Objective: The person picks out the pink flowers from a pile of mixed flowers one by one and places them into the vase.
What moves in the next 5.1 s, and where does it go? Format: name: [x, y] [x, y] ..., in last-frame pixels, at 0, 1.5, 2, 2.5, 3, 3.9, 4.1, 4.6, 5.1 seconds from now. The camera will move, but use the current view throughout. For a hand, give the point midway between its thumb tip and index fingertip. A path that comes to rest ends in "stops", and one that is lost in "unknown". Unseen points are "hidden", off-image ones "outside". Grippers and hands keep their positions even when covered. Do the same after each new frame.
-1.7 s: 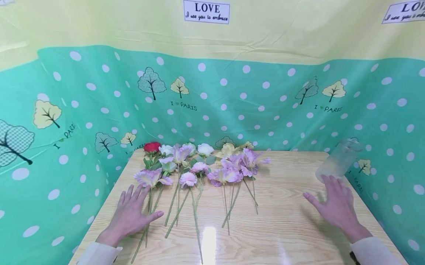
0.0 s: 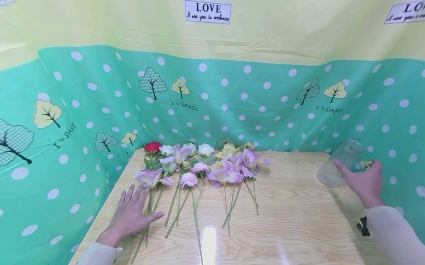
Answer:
clear glass vase: [339, 163] [339, 163] [336, 166] [330, 168] [323, 169] [310, 172] [307, 173] [300, 173] [294, 175]
right hand: [359, 162] [350, 155] [345, 157] [339, 158] [331, 161] [315, 162] [311, 163] [304, 165] [297, 167]

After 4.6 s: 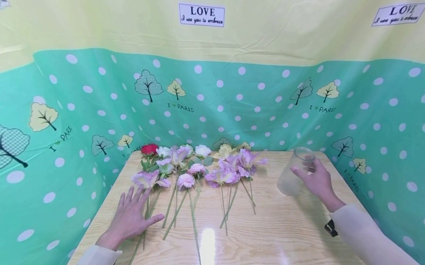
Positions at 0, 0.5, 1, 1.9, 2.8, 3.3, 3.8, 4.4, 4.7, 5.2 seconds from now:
clear glass vase: [295, 172] [289, 173] stops
right hand: [299, 163] [292, 165] [290, 166] [294, 170] [285, 189] [274, 196] [265, 203] [260, 207] stops

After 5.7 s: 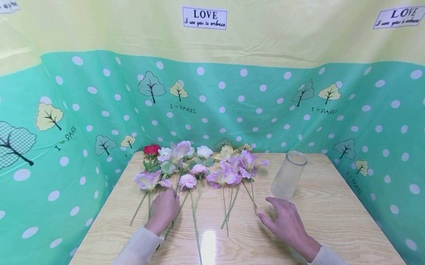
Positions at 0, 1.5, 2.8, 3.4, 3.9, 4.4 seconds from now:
pink ruffled single-bloom flower: [179, 157] [216, 152] [247, 166] [259, 168] [263, 168] [266, 167]
left hand: [173, 201] [209, 203] [234, 219] [239, 218] stops
right hand: [262, 209] [262, 205] [253, 201] [247, 199] [247, 197] [250, 195]

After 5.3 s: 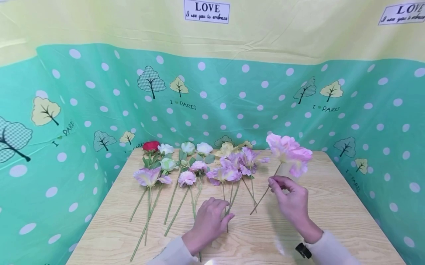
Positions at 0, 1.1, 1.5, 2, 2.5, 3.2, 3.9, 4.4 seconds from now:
pink ruffled single-bloom flower: [287, 156] [315, 136] [329, 126] [347, 113] [368, 103] [378, 97] [319, 135] [297, 136]
left hand: [230, 212] [233, 211] [237, 210] [241, 208] [245, 206] stops
right hand: [268, 181] [292, 162] [303, 153] [315, 138] [329, 129] [336, 123] [307, 149] [304, 154]

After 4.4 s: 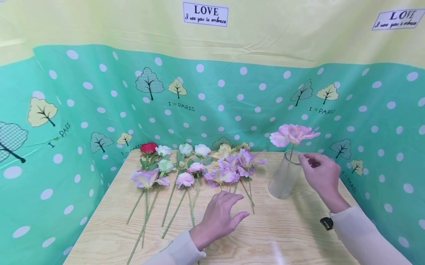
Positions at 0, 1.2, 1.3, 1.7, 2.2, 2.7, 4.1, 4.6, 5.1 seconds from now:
pink peony sprig with two blooms: [190, 181] [190, 181] [190, 181] [190, 181] [190, 181] [191, 181] [193, 176] [194, 171] [200, 161]
left hand: [244, 207] [212, 198] [208, 197] [198, 198] [192, 213] [191, 222] [179, 221] [176, 216] [187, 209]
right hand: [302, 155] [279, 178] [278, 180] [273, 184] [269, 191] [268, 194] [265, 198] [262, 203] [261, 206]

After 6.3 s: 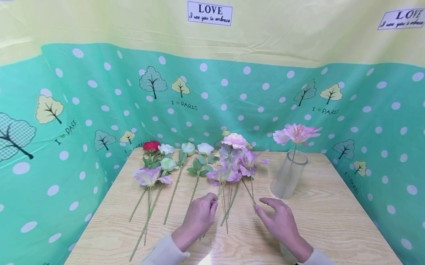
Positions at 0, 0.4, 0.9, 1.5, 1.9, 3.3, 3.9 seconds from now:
pink peony sprig with two blooms: [230, 155] [232, 153] [230, 151] [231, 154] [237, 154] [270, 134] [300, 114]
left hand: [214, 205] [223, 204] [231, 202] [236, 202] [241, 203] [228, 203] [221, 206]
right hand: [256, 205] [253, 204] [249, 204] [243, 206] [239, 209] [259, 191] [276, 175]

